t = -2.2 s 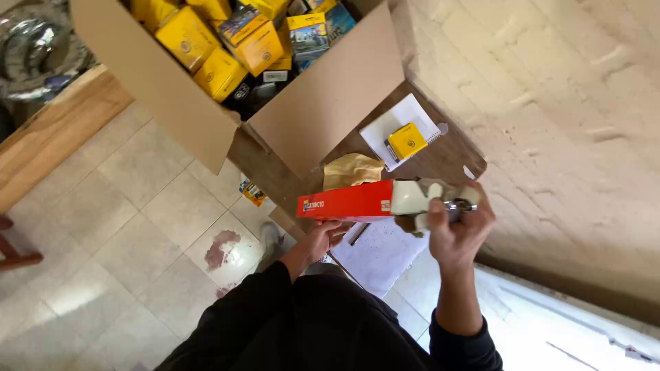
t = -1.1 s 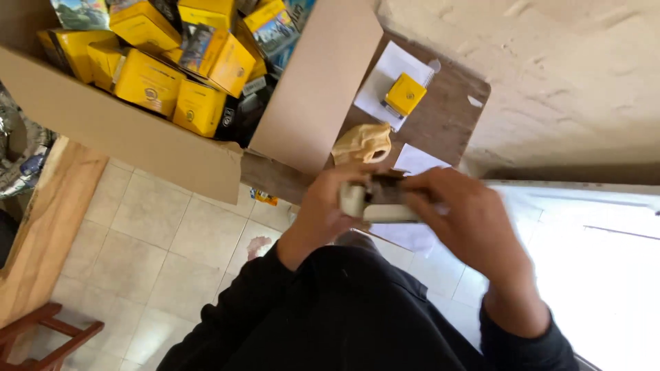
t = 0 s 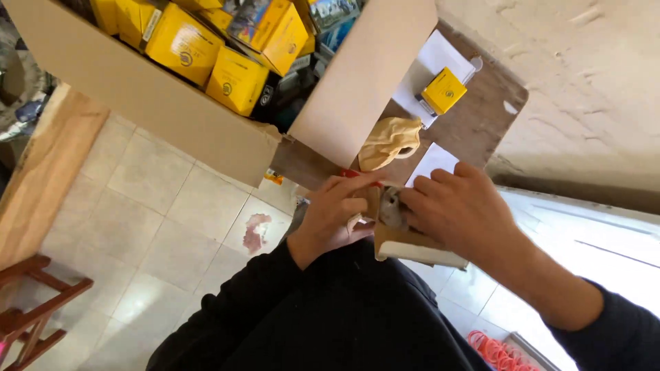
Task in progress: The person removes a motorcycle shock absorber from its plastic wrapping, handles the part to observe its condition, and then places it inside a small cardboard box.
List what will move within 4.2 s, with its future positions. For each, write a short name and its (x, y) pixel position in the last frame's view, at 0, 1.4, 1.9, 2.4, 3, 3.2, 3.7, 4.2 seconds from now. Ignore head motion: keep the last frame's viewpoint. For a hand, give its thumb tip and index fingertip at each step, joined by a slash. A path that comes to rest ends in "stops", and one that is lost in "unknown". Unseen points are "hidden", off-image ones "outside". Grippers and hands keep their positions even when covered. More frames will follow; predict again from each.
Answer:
red and white Catimoto cardboard box: (397, 222) (379, 171) (373, 141) (395, 146) stops
chrome shock absorber with black spring: (392, 208) hidden outside (599, 184) (526, 191) (505, 183) (514, 230) (511, 251)
clear bubble wrap sleeve: (391, 209) hidden outside outside outside (654, 250) outside (574, 296)
left hand: (381, 224)/(366, 213) (369, 170)/(340, 112) (359, 144)/(296, 106) (476, 250)/(456, 172) (456, 263)/(463, 222) (447, 264)/(456, 230) (605, 175)/(623, 127) outside

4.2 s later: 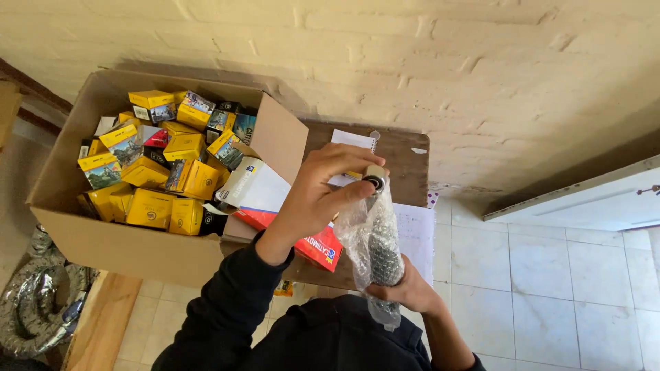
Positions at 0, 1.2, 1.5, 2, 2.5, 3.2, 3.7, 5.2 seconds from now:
chrome shock absorber with black spring: (382, 239) (293, 171) (308, 192) (332, 186) (355, 194) (442, 226) (469, 212) (477, 220)
clear bubble wrap sleeve: (371, 239) (356, 204) (356, 204) (356, 204) (357, 218) (357, 227) (386, 197) (371, 240)
left hand: (375, 185)/(383, 167) (204, 97)/(242, 83) (238, 107)/(272, 117) (317, 136)/(328, 138) (343, 151)/(351, 125) (376, 229)/(364, 207) (375, 251)/(382, 222) (373, 230)/(367, 248)
right hand: (367, 288)/(367, 264) (373, 265)/(392, 253) (382, 241)/(342, 285) (347, 256)/(373, 241) (386, 249)/(354, 247) (392, 252)/(390, 258) (420, 235)/(421, 234) (402, 225)/(437, 209)

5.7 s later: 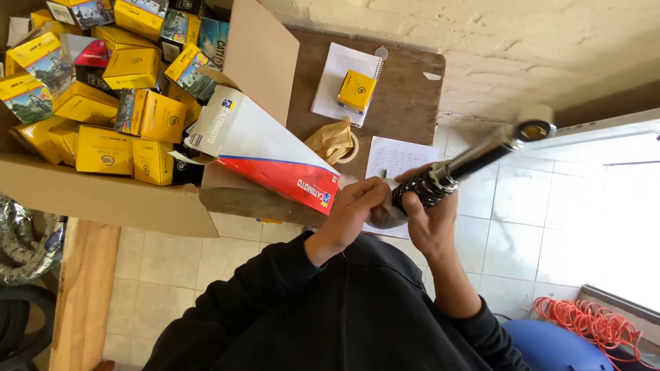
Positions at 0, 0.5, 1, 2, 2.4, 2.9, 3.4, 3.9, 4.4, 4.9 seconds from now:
chrome shock absorber with black spring: (445, 177) (418, 181) (415, 198) (374, 200) (358, 182) (343, 194) (383, 179) (366, 158) (322, 148) (322, 148)
clear bubble wrap sleeve: (384, 211) (388, 195) (392, 209) (370, 201) (364, 191) (365, 191) (391, 186) (369, 165) (363, 160) (363, 160)
left hand: (385, 186)/(385, 206) (398, 206)/(394, 193) (409, 225)/(402, 193) (362, 190)/(382, 162) (348, 184)/(369, 158) (335, 167)/(361, 176) (384, 149)/(396, 148) (337, 227)/(328, 234) (304, 188)/(265, 185) (312, 195)/(284, 185)
right hand: (407, 193)/(399, 177) (398, 197)/(428, 170) (409, 191)/(414, 173) (372, 204)/(380, 188) (382, 205)/(375, 180) (377, 195)/(404, 178) (342, 213)/(357, 202) (344, 202)/(367, 194) (345, 189)/(375, 189) (326, 183)/(346, 167)

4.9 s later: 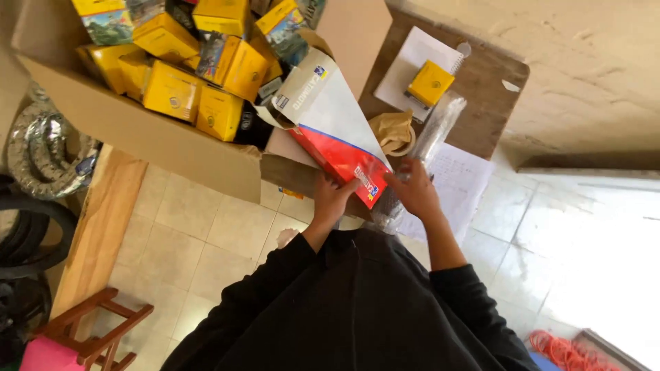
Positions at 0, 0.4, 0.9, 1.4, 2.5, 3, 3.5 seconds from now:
red and white Catimoto cardboard box: (328, 126) (353, 129) (377, 130) (402, 177) (344, 169) (331, 186) (344, 196)
second chrome shock absorber with black spring: hidden hidden hidden hidden (343, 184) (357, 185) (378, 200)
second clear bubble wrap sleeve: hidden hidden hidden hidden (343, 184) (357, 185) (378, 200)
left hand: (364, 183)/(334, 166) (363, 190)/(340, 171) (364, 197)/(348, 178) (362, 196)/(355, 175) (364, 232)/(362, 229) (352, 240)/(348, 233) (367, 223)/(361, 225)
right hand: (381, 174)/(403, 162) (365, 199)/(386, 162) (370, 194)/(391, 172) (387, 204)/(426, 153) (373, 195)/(373, 156) (394, 243)/(423, 214) (380, 218)/(409, 181)

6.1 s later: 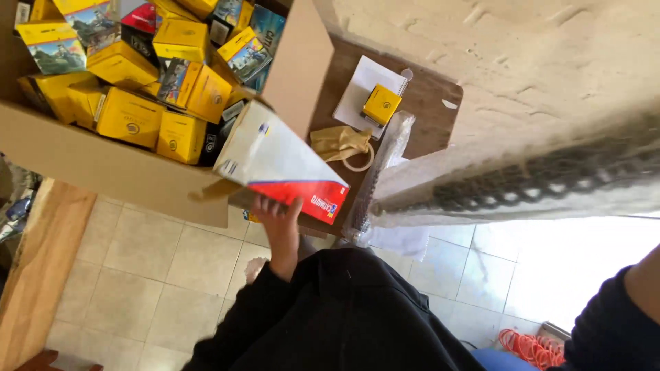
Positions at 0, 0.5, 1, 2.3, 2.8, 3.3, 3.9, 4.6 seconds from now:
red and white Catimoto cardboard box: (278, 165) (292, 184) (332, 211) stops
second chrome shock absorber with black spring: hidden (510, 179) (463, 170) (395, 194) (472, 220) (373, 166) (376, 172) (373, 188)
second clear bubble wrap sleeve: hidden (505, 176) (466, 170) (381, 188) (369, 204) (362, 220) (372, 214) (367, 233)
left hand: (305, 197)/(265, 192) (357, 238)/(342, 206) (405, 239)/(397, 224) (374, 159)/(392, 125) (466, 199)/(474, 168) (272, 23)/(332, 6) (253, 56)/(305, 15) (250, 37)/(336, 38)

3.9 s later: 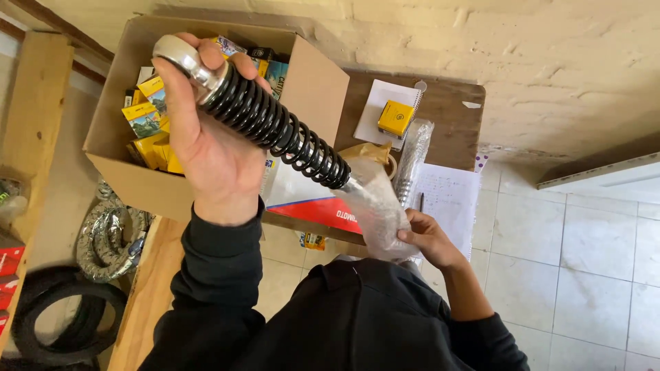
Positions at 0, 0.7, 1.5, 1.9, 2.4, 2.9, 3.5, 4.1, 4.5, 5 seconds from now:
second chrome shock absorber with black spring: (284, 139) (292, 154) (303, 150) (319, 145) (338, 157) (330, 136) (285, 155) (294, 119) (295, 119) (324, 134)
second clear bubble wrap sleeve: (377, 211) (364, 224) (364, 231) (362, 216) (363, 192) (370, 216) (378, 232) (382, 213) (374, 221) (377, 186)
left hand: (161, 72)/(194, 46) (177, 66)/(215, 54) (205, 66)/(253, 64) (250, 73)/(288, 70) (309, 101)/(339, 99) (247, 64)/(280, 60) (142, 70)/(196, 96) (243, 94)/(297, 95) (244, 95)/(308, 103) (275, 117)/(347, 120)
right hand: (399, 234)/(405, 234) (389, 245)/(384, 220) (389, 217)/(367, 207) (389, 201)/(375, 163) (400, 165)/(394, 116) (375, 199)/(373, 190) (379, 212)/(371, 208) (408, 210)/(406, 186) (394, 194)/(394, 203) (400, 166)/(391, 165)

